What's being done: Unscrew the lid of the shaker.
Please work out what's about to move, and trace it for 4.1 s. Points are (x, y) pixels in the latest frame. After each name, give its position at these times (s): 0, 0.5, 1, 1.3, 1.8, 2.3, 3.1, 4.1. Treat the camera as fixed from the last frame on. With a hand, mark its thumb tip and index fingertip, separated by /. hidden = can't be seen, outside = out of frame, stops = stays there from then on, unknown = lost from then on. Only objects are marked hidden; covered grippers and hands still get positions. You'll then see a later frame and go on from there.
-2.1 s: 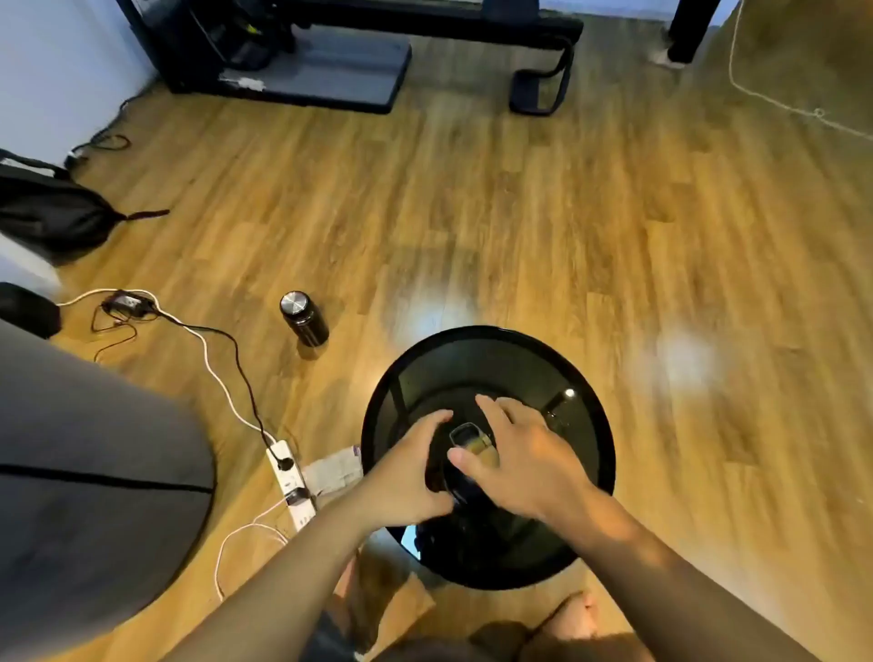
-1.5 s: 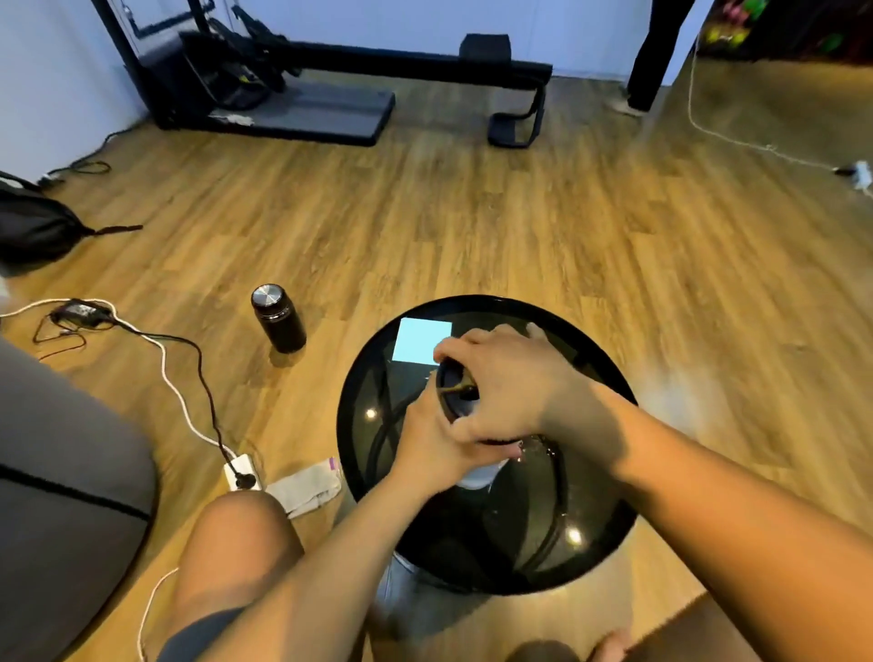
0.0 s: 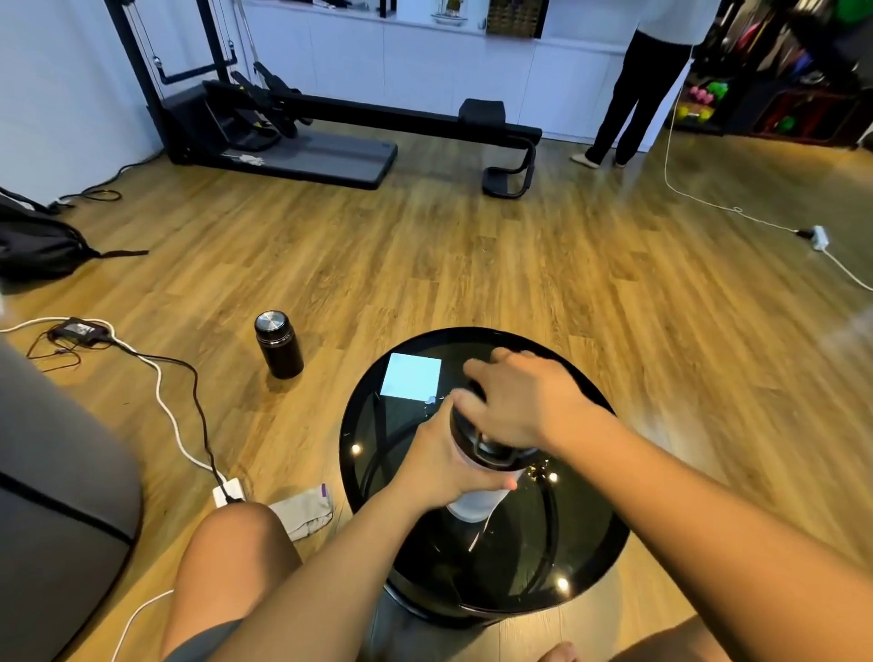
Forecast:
right hand: (450, 393)/(463, 383) (448, 398)/(458, 397) (453, 412)/(450, 413) (467, 370)/(478, 358) (464, 371)/(483, 369) (455, 386)/(481, 379) (460, 365)/(493, 374) (406, 431)/(430, 437)

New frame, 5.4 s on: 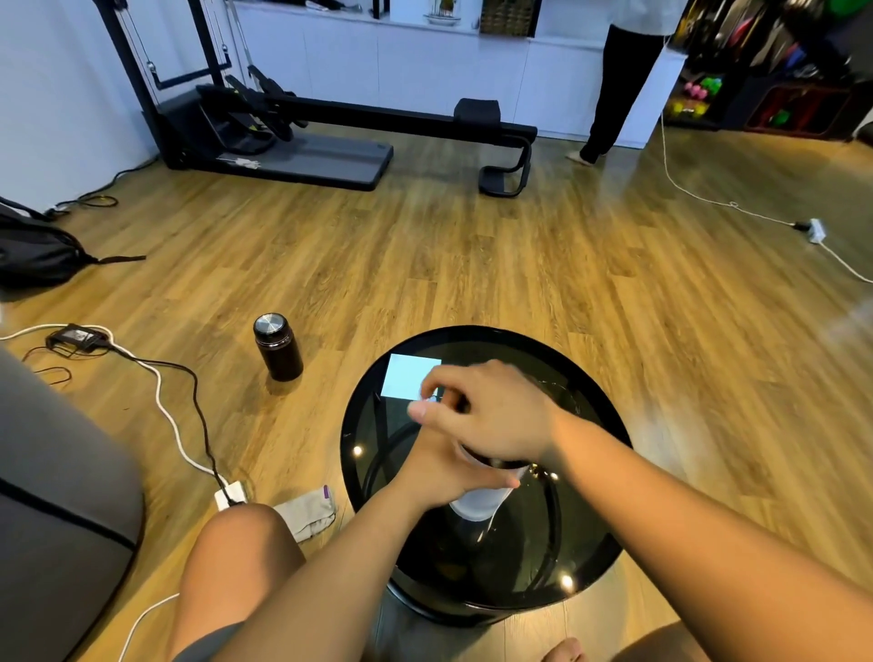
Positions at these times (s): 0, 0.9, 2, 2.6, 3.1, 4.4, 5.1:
right hand: (411, 406)/(423, 403) (423, 369)/(419, 370) (429, 393)/(441, 373) (427, 374)/(428, 362) (448, 363)/(455, 351) (451, 354)/(466, 346) (409, 392)/(408, 374)

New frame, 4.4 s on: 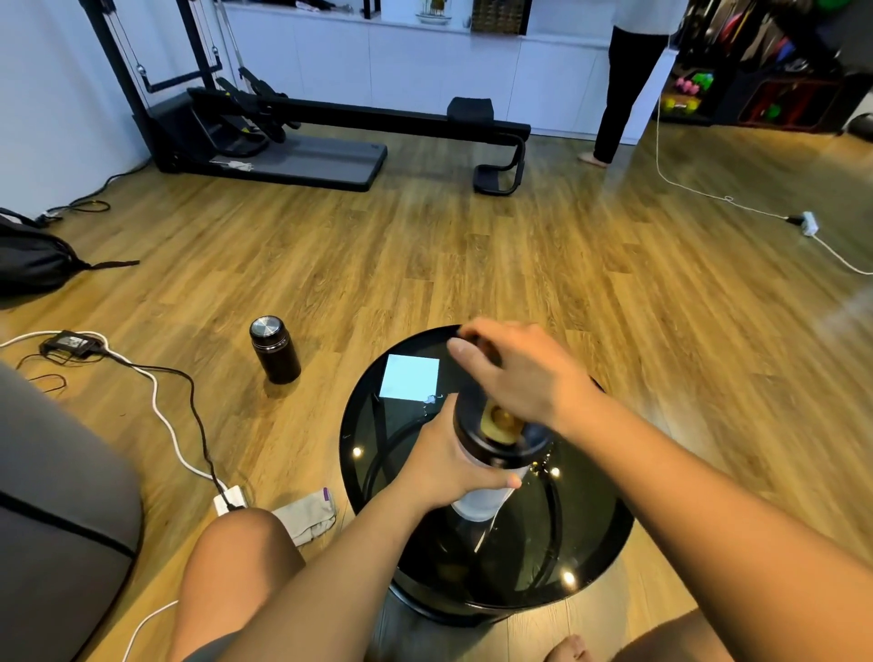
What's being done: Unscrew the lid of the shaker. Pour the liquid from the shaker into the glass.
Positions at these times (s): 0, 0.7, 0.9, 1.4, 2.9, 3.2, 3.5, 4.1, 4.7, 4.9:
translucent white shaker cup: (484, 479) (485, 478) (485, 478) (485, 479) (483, 480) (484, 479) (485, 479) (492, 447) (481, 414) (486, 396)
black shaker lid with gold cap: (501, 426) (502, 428) (501, 426) (499, 425) (501, 427) (500, 426) (498, 412) (641, 425) (603, 485) (599, 480)
left hand: (520, 480)/(483, 400) (521, 482)/(485, 402) (523, 479)/(484, 402) (519, 480)/(486, 404) (518, 484)/(486, 395) (513, 483)/(481, 399) (523, 484)/(483, 400) (518, 491)/(476, 399) (514, 440)/(496, 357) (508, 425)/(518, 351)
right hand: (449, 353)/(464, 345) (408, 392)/(406, 374) (454, 352)/(470, 350) (448, 367)/(461, 345) (445, 349)/(447, 338) (414, 392)/(412, 370) (451, 443)/(459, 360) (645, 398)/(625, 382) (621, 452)/(593, 451) (617, 446)/(587, 447)

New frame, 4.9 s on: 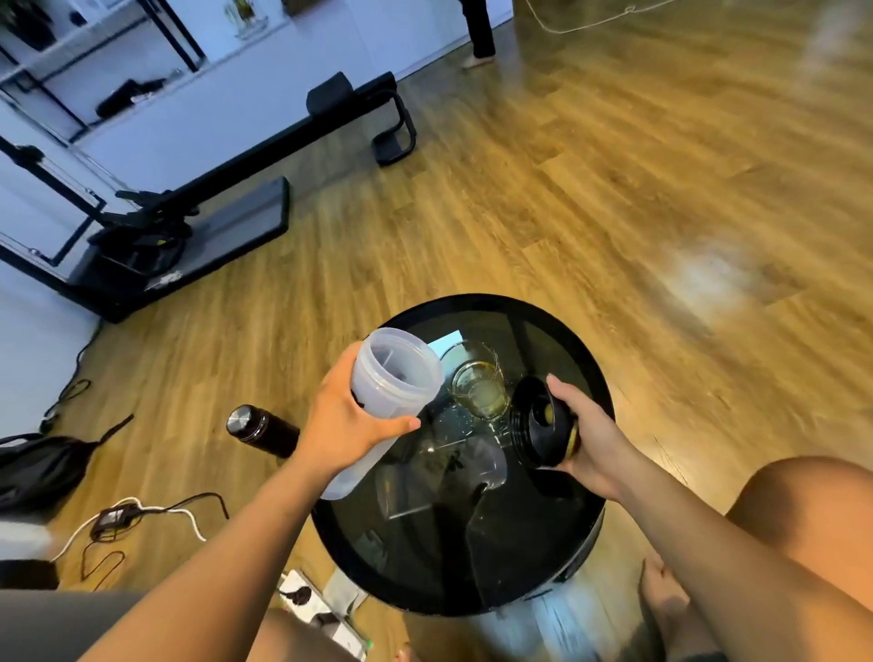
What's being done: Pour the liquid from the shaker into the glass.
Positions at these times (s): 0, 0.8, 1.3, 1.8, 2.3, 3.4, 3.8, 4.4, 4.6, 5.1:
translucent white shaker cup: (375, 412) (367, 390) (363, 388) (360, 386) (359, 384) (358, 381) (358, 381) (356, 379) stops
left hand: (415, 426)/(384, 348) (426, 423)/(410, 342) (421, 420)/(405, 339) (417, 420)/(403, 339) (418, 417)/(402, 335) (416, 415)/(401, 331) (415, 414)/(401, 331) (413, 413)/(400, 328) stops

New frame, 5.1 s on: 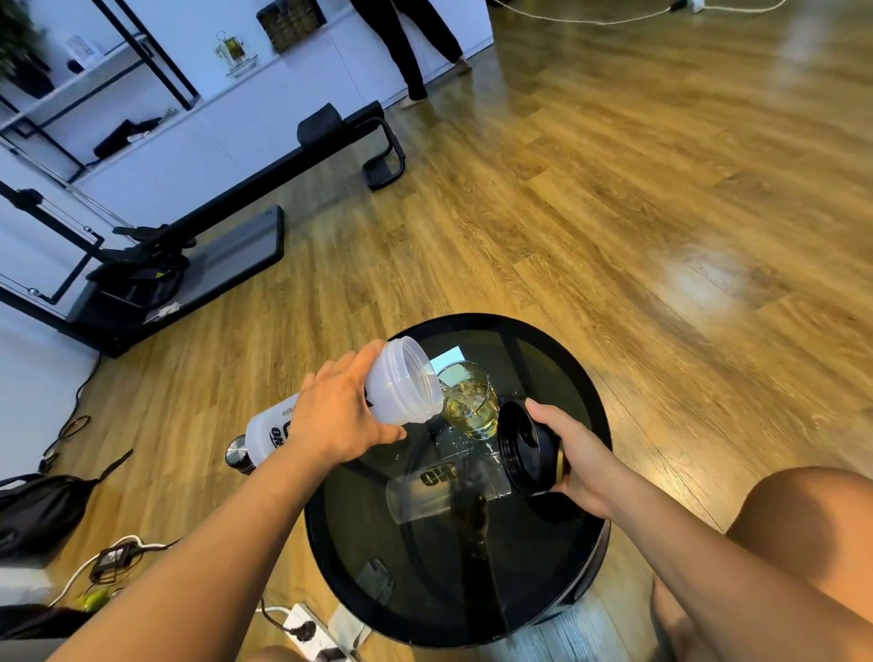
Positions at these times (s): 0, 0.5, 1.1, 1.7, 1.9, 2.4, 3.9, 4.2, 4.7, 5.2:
translucent white shaker cup: (345, 404) (342, 401) (342, 401) (342, 400) (340, 396) (336, 385) (338, 328) (342, 346) (347, 357) (346, 358)
left hand: (406, 435)/(388, 350) (402, 432)/(387, 346) (403, 431)/(388, 347) (404, 430)/(387, 345) (402, 428)/(386, 340) (396, 420)/(386, 327) (389, 379)/(408, 308) (397, 389)/(406, 313) (398, 398)/(407, 322) (406, 398)/(404, 320)

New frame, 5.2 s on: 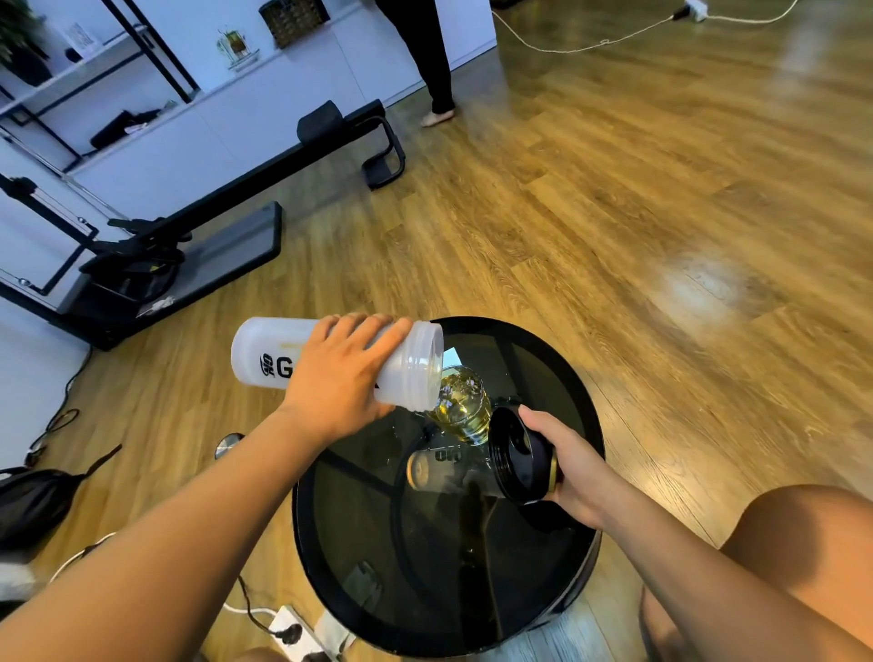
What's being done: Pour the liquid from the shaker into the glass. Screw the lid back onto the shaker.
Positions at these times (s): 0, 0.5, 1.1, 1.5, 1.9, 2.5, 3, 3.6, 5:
translucent white shaker cup: (337, 360) (338, 369) (348, 487) (356, 504) (363, 535) (370, 539) (375, 543) (373, 537) (376, 535)
black shaker lid with gold cap: (522, 453) (522, 451) (540, 487) (404, 454) (309, 486) (317, 487) (324, 477) (310, 492) (330, 487)
left hand: (398, 402)/(398, 323) (398, 409)/(392, 323) (390, 488)/(308, 449) (403, 513)/(296, 465) (397, 505)/(312, 449) (400, 497)/(330, 453) (396, 497)/(338, 452) (401, 508)/(331, 464) (405, 508)/(328, 460)
right hand: (516, 411)/(502, 419) (518, 411)/(502, 419) (540, 447)/(515, 462) (365, 491)/(386, 425) (302, 553)/(272, 475) (312, 547)/(293, 479) (250, 495)/(319, 436) (256, 503)/(272, 403) (262, 500)/(294, 410)

